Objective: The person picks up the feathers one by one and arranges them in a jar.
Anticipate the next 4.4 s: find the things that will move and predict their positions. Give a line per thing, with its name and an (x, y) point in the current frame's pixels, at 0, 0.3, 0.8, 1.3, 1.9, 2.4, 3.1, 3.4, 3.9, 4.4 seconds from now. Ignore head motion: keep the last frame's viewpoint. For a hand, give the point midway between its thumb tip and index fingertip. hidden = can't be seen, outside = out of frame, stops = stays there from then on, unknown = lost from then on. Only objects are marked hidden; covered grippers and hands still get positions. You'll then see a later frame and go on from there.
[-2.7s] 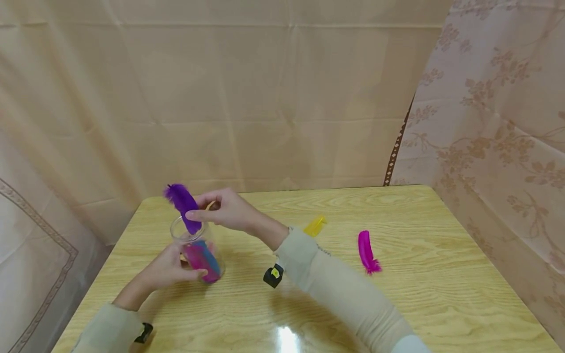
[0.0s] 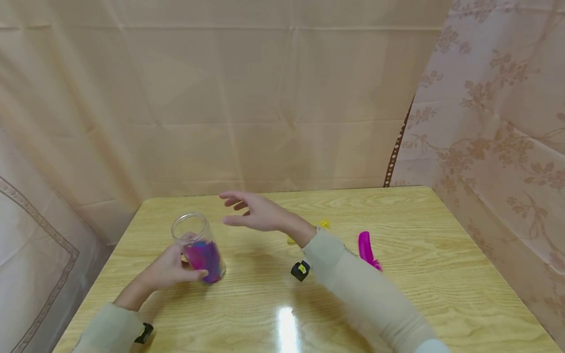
yellow feather: (311, 231) (311, 231) (311, 231) (311, 231) (302, 236) (303, 240) stops
right hand: (222, 208) (245, 210) (279, 227) (297, 235) (301, 239) stops

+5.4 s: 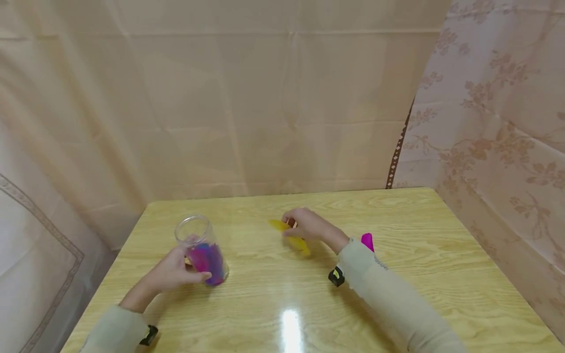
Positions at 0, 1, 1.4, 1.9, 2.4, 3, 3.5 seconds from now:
yellow feather: (291, 236) (273, 228) (263, 226) (245, 220) (224, 216) (213, 212) (201, 202)
right hand: (283, 231) (265, 224) (257, 222) (237, 216) (217, 212) (206, 205) (194, 195)

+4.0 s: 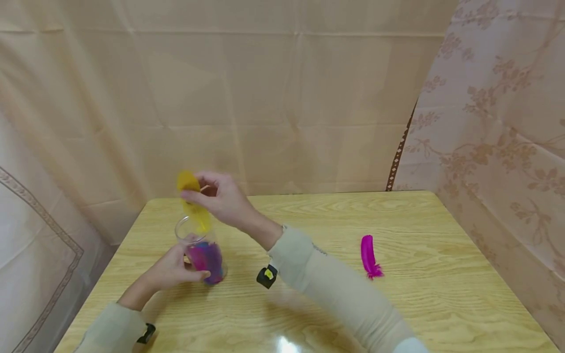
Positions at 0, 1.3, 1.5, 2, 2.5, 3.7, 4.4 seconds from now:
yellow feather: (193, 201) (184, 214) (184, 215) (188, 223) (211, 260) stops
right hand: (184, 194) (176, 208) (177, 208) (177, 207) (197, 199) (345, 239) (362, 258)

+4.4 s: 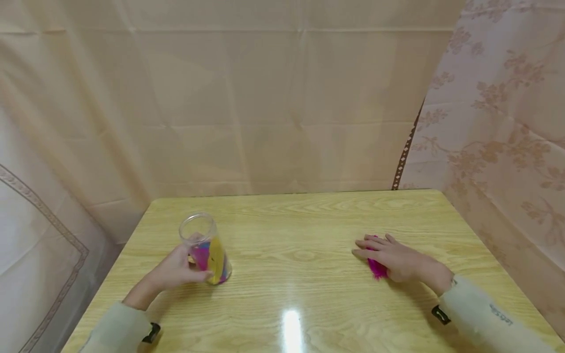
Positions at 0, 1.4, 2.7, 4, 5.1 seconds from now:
magenta feather: (375, 259) (378, 259) (353, 237) (289, 217) (209, 206)
right hand: (370, 259) (376, 265) (353, 243) (284, 225) (204, 215)

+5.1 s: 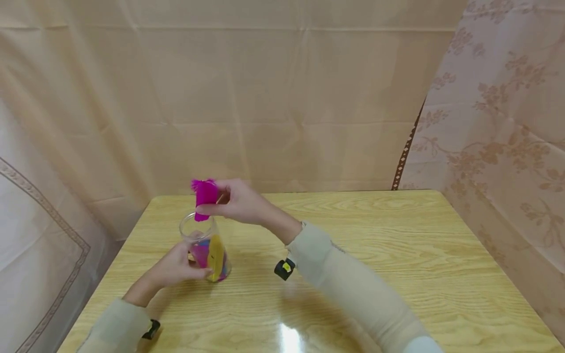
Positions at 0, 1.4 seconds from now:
magenta feather: (206, 199) (201, 226)
right hand: (202, 208) (196, 218)

